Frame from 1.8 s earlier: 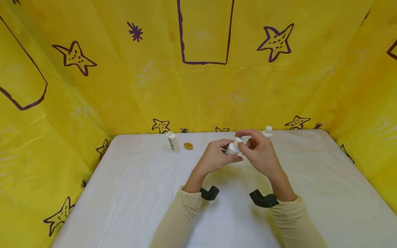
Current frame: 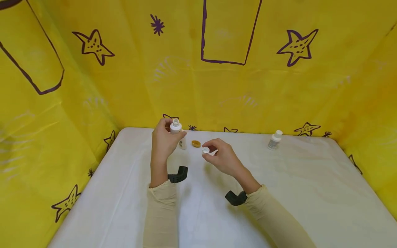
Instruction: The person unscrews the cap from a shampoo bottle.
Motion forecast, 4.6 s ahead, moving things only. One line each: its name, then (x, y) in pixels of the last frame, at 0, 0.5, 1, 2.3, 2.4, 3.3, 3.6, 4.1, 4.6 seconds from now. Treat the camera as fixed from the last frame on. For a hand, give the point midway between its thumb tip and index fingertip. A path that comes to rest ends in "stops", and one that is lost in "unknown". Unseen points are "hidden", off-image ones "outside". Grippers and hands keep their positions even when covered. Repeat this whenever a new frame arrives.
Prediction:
small white bottle with blue label: (176, 129) (173, 140) (174, 145) (176, 147) stops
white screw cap: (205, 150) (194, 154) (191, 157) stops
left hand: (177, 127) (173, 140) (173, 147) (194, 121) (203, 120) (259, 130) (268, 131) (275, 137) (278, 142)
right hand: (201, 152) (190, 157) (187, 160) (231, 147) (239, 145) (283, 138) (287, 135) (280, 131) (279, 137)

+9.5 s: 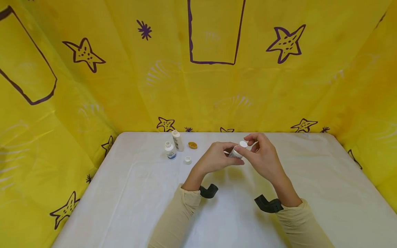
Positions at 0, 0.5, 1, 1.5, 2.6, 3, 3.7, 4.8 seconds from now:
small white bottle with gray label: (237, 152) (236, 151) (239, 151) (240, 153) (241, 155) (236, 153) (232, 133) (233, 138)
white screw cap: (243, 145) (240, 142) (243, 143) (245, 145) (250, 146) (251, 143) (251, 137) (246, 145)
left hand: (243, 158) (242, 156) (245, 158) (246, 160) (246, 160) (242, 158) (235, 134) (234, 138)
right hand: (239, 145) (237, 143) (241, 143) (239, 148) (242, 150) (244, 144) (248, 136) (242, 145)

